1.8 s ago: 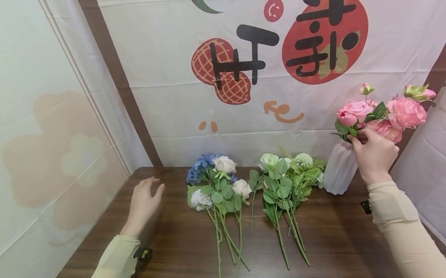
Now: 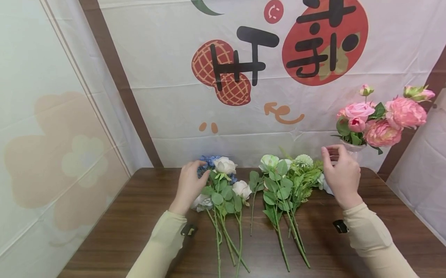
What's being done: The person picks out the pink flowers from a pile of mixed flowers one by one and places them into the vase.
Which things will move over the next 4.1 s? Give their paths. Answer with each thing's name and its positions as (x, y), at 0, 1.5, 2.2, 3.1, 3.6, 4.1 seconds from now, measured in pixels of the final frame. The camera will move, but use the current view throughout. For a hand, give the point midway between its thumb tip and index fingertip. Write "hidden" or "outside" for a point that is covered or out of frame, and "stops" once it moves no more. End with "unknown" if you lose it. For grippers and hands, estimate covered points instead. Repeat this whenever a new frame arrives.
large coral-pink rose: hidden hidden hidden (266, 182) (262, 170) (261, 159)
pale green rose with leafy stem: (279, 188) (279, 188) (279, 188) (281, 187) (278, 180) (277, 179)
left hand: (200, 167) (254, 185) (262, 198) (261, 197) (254, 189) (254, 178)
right hand: (316, 148) (291, 153) stops

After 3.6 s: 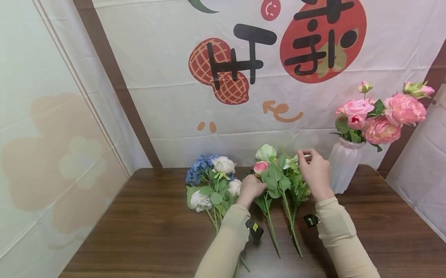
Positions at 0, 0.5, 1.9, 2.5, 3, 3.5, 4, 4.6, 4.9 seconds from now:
large coral-pink rose: (261, 168) (260, 158) (243, 135) (243, 135) (244, 137) (246, 138) (248, 138) (267, 130) (288, 123)
left hand: (253, 188) (253, 177) (247, 152) (251, 150) (253, 151) (255, 150) (257, 150) (238, 155) (223, 158)
right hand: (290, 151) (288, 152) (264, 159) (259, 160) (260, 159) (261, 159) (264, 158) (283, 150) (303, 143)

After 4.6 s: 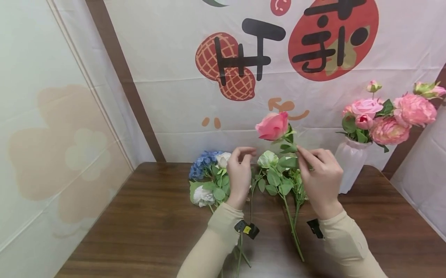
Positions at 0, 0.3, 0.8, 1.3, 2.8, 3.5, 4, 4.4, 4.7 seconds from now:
large coral-pink rose: (273, 127) (295, 120) (333, 106) (383, 91) (402, 79) (395, 76) (402, 71) stops
left hand: (243, 152) (227, 154) (210, 156) (201, 156) (164, 168) (163, 175) (156, 177) stops
right hand: (289, 148) (309, 142) (340, 131) (375, 120) (383, 102) (377, 105) (381, 100) (381, 101) (384, 96)

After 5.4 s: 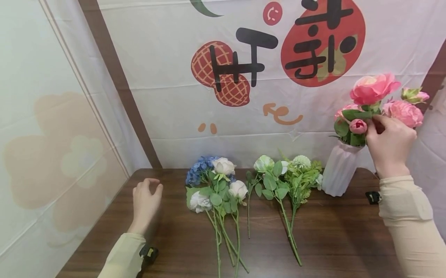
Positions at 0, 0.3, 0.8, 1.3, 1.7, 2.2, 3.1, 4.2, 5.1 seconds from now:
large coral-pink rose: (374, 90) (374, 93) (367, 97) (369, 98) (366, 98) (379, 97) (376, 99) (367, 102) (367, 102)
left hand: (151, 183) (152, 184) (149, 186) (145, 185) (145, 186) (145, 186) (146, 187) (163, 180) (205, 172)
right hand: (360, 118) (363, 119) (362, 122) (361, 121) (358, 112) (361, 112) (358, 114) (386, 107) (324, 134)

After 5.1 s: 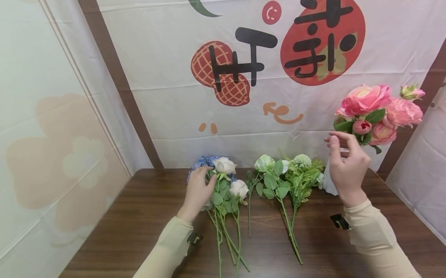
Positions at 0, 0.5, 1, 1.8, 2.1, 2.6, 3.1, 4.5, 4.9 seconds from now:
pale green rose with leafy stem: (274, 184) (274, 184) (274, 184) (274, 183) (271, 184) (262, 186) (256, 189) (249, 189) (247, 191)
small light pink rose: hidden hidden hidden hidden hidden hidden (268, 173) (268, 173) (256, 165)
left hand: (206, 171) (232, 174) (253, 178) (272, 186) (268, 186) (262, 180) (261, 183) (248, 183) (246, 180)
right hand: (323, 133) (300, 149) (296, 157) (293, 160) (293, 160) (294, 159) (294, 159) (289, 161) (285, 164)

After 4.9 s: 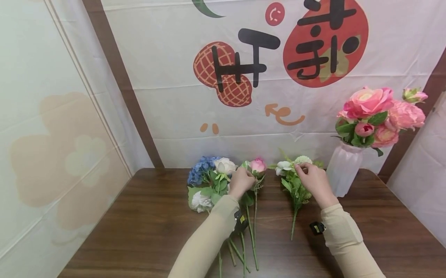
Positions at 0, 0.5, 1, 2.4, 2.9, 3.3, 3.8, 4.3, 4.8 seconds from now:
small light pink rose: (258, 166) (253, 161) (249, 158) (246, 147) (243, 144) (236, 140) (233, 139) (236, 140) (237, 140)
left hand: (247, 181) (244, 175) (241, 173) (242, 161) (242, 159) (238, 155) (237, 151) (240, 152) (239, 155)
right hand: (286, 165) (286, 165) (290, 161) (266, 156) (256, 155) (250, 158) (247, 161) (249, 163) (252, 162)

